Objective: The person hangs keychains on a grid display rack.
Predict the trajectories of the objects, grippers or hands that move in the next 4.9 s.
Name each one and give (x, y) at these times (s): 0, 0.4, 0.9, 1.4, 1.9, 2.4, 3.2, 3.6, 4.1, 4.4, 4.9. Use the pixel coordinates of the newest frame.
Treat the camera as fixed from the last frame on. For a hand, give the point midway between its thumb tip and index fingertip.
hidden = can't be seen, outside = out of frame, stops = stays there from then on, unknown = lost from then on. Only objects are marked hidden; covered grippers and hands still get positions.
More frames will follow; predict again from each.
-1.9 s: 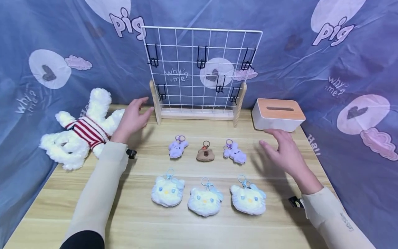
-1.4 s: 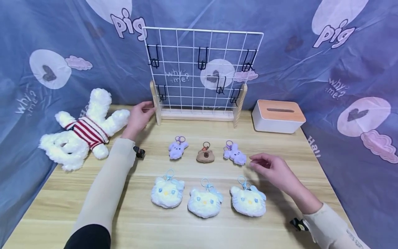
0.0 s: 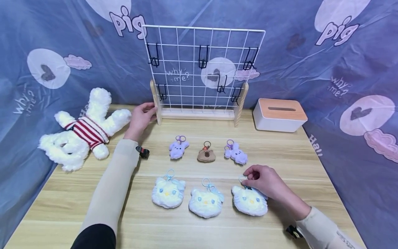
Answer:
white plush cat keychain: (251, 201) (250, 200) (250, 201) (250, 201) (250, 201) (248, 200) (245, 190) (243, 180) (242, 170) (240, 158) (243, 146)
right hand: (248, 182) (248, 182) (250, 182) (249, 182) (249, 180) (250, 176) (254, 173) (254, 169) (253, 158) (254, 150) (257, 133)

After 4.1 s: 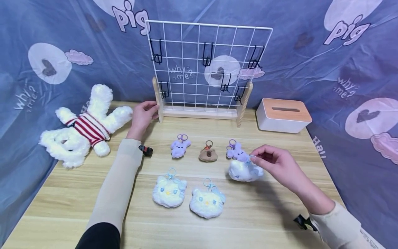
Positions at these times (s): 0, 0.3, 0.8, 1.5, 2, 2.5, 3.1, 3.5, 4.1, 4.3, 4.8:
white plush cat keychain: (245, 171) (243, 159) (246, 147) (246, 130) (239, 124) (238, 120) (237, 119) stops
right hand: (256, 159) (258, 151) (261, 134) (259, 115) (251, 108) (250, 104) stops

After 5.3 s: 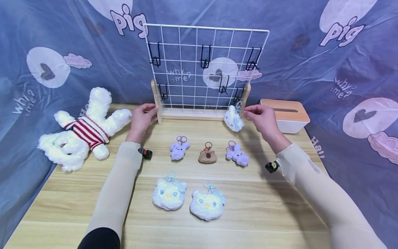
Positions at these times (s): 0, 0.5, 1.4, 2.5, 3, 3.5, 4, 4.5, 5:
right hand: (249, 111) (240, 126) (221, 162) (211, 184) (211, 185) (211, 186) (212, 185) (213, 185) (213, 182)

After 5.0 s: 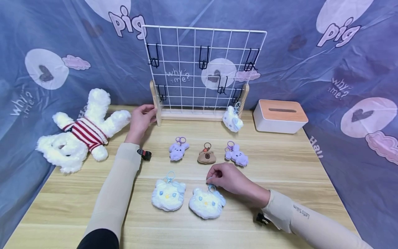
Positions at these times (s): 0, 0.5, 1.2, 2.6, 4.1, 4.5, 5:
white plush cat keychain: (207, 203) (207, 204) (207, 202) (209, 183) (214, 149) (216, 143) (215, 135)
right hand: (212, 182) (214, 181) (215, 180) (216, 173) (223, 134) (226, 126) (224, 118)

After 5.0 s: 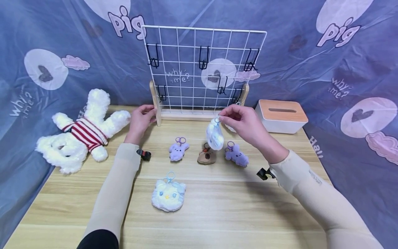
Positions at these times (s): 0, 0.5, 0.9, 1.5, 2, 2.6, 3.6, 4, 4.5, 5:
white plush cat keychain: (215, 136) (216, 128) (220, 121) (223, 115) (223, 111) (222, 110) stops
right hand: (224, 118) (226, 111) (229, 104) (232, 97) (233, 93) (231, 90) (229, 88) (230, 89) (235, 92) (224, 107)

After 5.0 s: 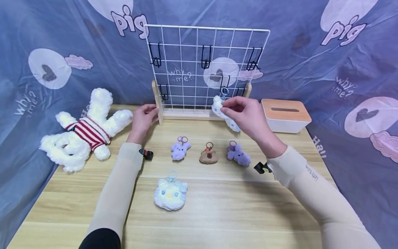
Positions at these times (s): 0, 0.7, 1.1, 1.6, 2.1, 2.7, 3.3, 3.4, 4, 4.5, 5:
right hand: (226, 107) (198, 133) (186, 146) (177, 161) (175, 170) (175, 175) (175, 176) (175, 176) (176, 176) (176, 175) (173, 172)

